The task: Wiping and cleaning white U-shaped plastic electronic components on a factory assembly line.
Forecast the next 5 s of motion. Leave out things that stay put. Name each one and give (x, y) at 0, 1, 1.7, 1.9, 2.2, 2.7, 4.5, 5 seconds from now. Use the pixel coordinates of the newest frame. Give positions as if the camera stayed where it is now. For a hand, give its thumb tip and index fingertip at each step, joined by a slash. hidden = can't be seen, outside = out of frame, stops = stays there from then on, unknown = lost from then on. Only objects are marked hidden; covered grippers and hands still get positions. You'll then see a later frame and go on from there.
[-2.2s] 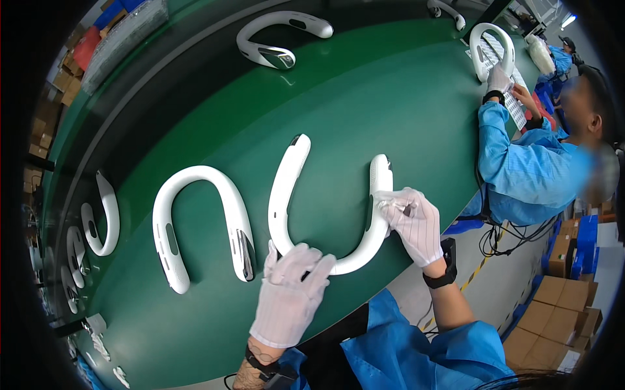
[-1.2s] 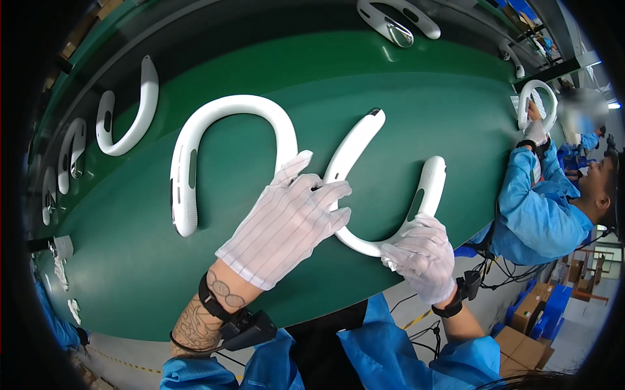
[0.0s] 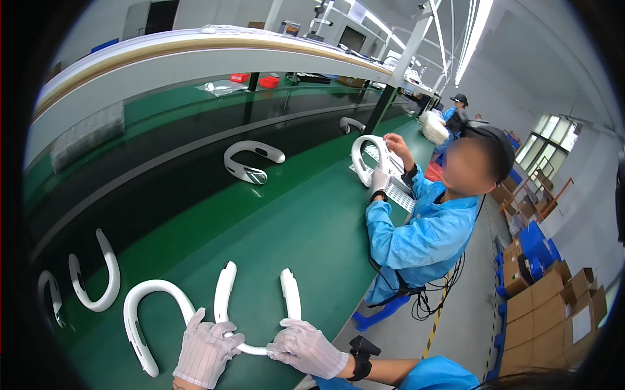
white U-shaped neck fan: (256, 350) (261, 352) (269, 350) (268, 353) (273, 356) (254, 371) outside outside
small white wiping cloth: (272, 349) hidden hidden hidden (233, 262) hidden hidden hidden
left hand: (236, 349)/(239, 343) (277, 382)/(268, 363) (284, 366)/(273, 349) (282, 369)/(273, 352) (276, 368)/(268, 355) (282, 362)/(272, 346) outside outside
right hand: (269, 353)/(271, 346) (237, 350)/(234, 347) (229, 304)/(233, 298) (233, 307)/(233, 304) (234, 264)/(244, 257) (287, 238)/(277, 230) (199, 358)/(194, 346) outside

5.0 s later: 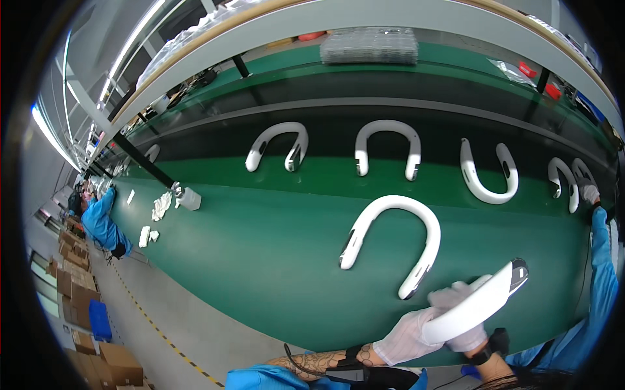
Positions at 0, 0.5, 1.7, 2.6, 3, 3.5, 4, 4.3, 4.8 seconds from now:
white U-shaped neck fan: (436, 330) (439, 314) (219, 175) (248, 125) (257, 127) (273, 132) stops
white U-shaped neck fan: (495, 198) (495, 198) (588, 235) (461, 264) (450, 268) (450, 268) (416, 252) (407, 251) (398, 249)
small white wiping cloth: hidden hidden hidden hidden (474, 326) (449, 317) (425, 281) (409, 258) (393, 252)
left hand: (443, 338)/(442, 320) (432, 332)/(428, 315) (217, 177)/(211, 160) (240, 113)/(241, 112) unknown
right hand: (426, 323)/(429, 310) (503, 228)/(508, 213) (580, 223)/(583, 226) (483, 272)/(479, 251) (485, 328)/(497, 301) (460, 318)/(472, 300) (442, 275)/(448, 250) (421, 269)/(414, 243) (401, 264)/(398, 254)

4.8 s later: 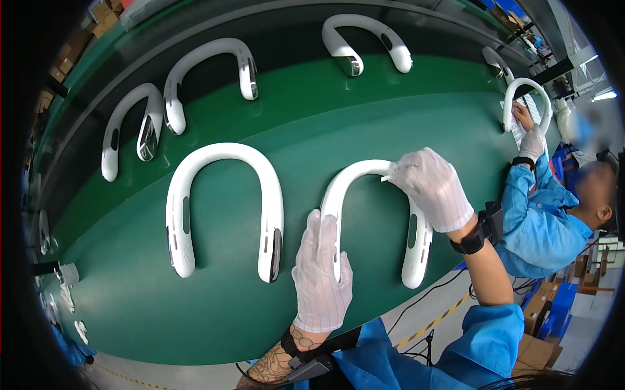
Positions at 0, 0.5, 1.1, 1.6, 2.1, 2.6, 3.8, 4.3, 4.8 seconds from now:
white U-shaped neck fan: (369, 167) (359, 169) (335, 173) (323, 181) (311, 186) (293, 193) (259, 213) (248, 216) (235, 224)
small white wiping cloth: (389, 175) (376, 178) (326, 192) (328, 202) (304, 207) (267, 213) (229, 228) (209, 233) (205, 244)
left hand: (340, 261)/(328, 219) (314, 266)/(304, 225) (291, 276)/(279, 237) (272, 284)/(259, 247) (256, 289)/(246, 256) (239, 294)/(229, 262) (205, 300)/(196, 275) (195, 301)/(187, 279) (187, 308)/(164, 281)
right hand: (403, 186)/(399, 176) (391, 189)/(386, 180) (347, 197)/(343, 192) (350, 210)/(345, 204) (322, 214)/(313, 206) (291, 220)/(282, 214) (232, 230)/(237, 225) (210, 237)/(216, 234) (206, 245)/(215, 247)

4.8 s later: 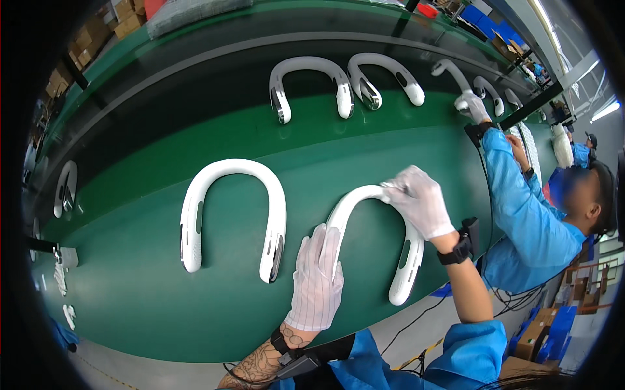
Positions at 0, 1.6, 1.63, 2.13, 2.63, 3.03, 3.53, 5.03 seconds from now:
white U-shaped neck fan: (374, 192) (357, 197) (357, 199) (342, 191) (346, 191) (356, 227) (369, 227) (309, 253)
small white wiping cloth: (386, 192) (372, 191) (372, 191) (369, 195) (365, 203) (359, 213) hidden (331, 250)
left hand: (334, 267)/(333, 229) (311, 266)/(305, 230) (303, 265)/(295, 230) (279, 228)/(266, 194) (310, 265)/(308, 238) (334, 296)/(329, 283) (340, 300)/(323, 294) (276, 313)/(259, 309)
right hand: (388, 192)/(397, 193) (377, 197)/(378, 194) (374, 199)/(374, 199) (350, 184)/(349, 179) (363, 183)/(352, 177) (355, 222)/(336, 214) (357, 206)/(340, 220) (337, 255)/(325, 201)

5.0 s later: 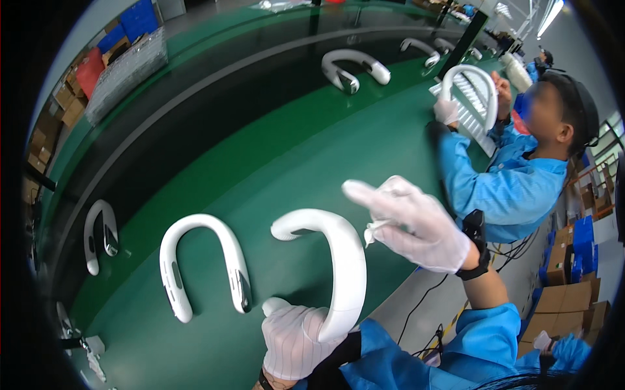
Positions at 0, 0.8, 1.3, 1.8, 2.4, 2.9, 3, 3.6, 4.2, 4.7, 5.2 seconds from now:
white U-shaped neck fan: (347, 249) (372, 272) (372, 271) (371, 268) (360, 268) (357, 283) (361, 284) (364, 274) (370, 268) (373, 277) (372, 270)
small white wiping cloth: (372, 232) (385, 268) (381, 294) (377, 295) (363, 281) (362, 279) (374, 286) (394, 299) (375, 284) (356, 320) (369, 279)
left hand: (339, 319)/(322, 321) (354, 328)/(348, 313) (359, 318)/(352, 302) (354, 314)/(350, 306) (356, 319)/(345, 309) (308, 342)/(294, 318) (310, 344)/(297, 319) (323, 344)/(310, 324) (330, 345)/(317, 324) (324, 350)/(312, 328) (324, 349)/(314, 329)
right hand: (379, 235)/(350, 189) (379, 275)/(378, 260) (380, 298)/(380, 290) (382, 298)/(381, 292) (373, 284)/(366, 282) (377, 278)/(367, 277) (383, 287)/(375, 285) (396, 305)/(399, 307) (381, 290)/(378, 284) (366, 318)/(354, 309) (369, 280)/(369, 269)

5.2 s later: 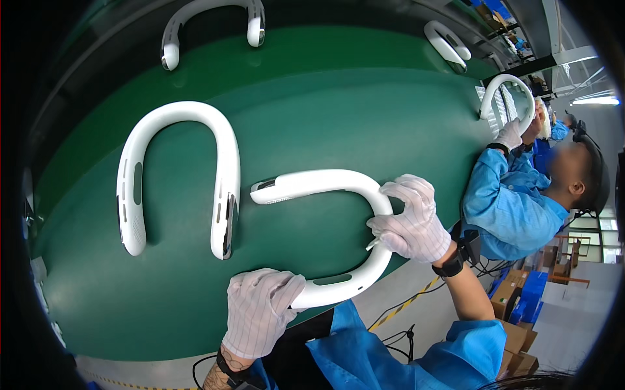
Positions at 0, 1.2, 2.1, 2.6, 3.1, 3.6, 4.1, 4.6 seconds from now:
white U-shaped neck fan: (384, 229) (388, 235) (393, 235) (389, 234) (387, 231) (387, 229) (383, 246) (379, 244)
small white wiping cloth: (376, 239) (380, 218) (349, 195) (343, 189) (346, 187) (360, 183) (260, 199) (372, 197)
left hand: (301, 309)/(300, 282) (293, 306)/(304, 279) (291, 308)/(304, 283) (293, 309)/(302, 282) (293, 312)/(298, 285) (289, 310)/(296, 284) (300, 300)/(299, 281) (304, 289)/(311, 272)
right hand: (378, 240)/(377, 227) (386, 222)/(388, 213) (355, 197)/(361, 183) (350, 189)/(357, 180) (354, 184)/(359, 175) (362, 183)/(365, 176) (264, 194)/(266, 188) (376, 204)/(382, 198)

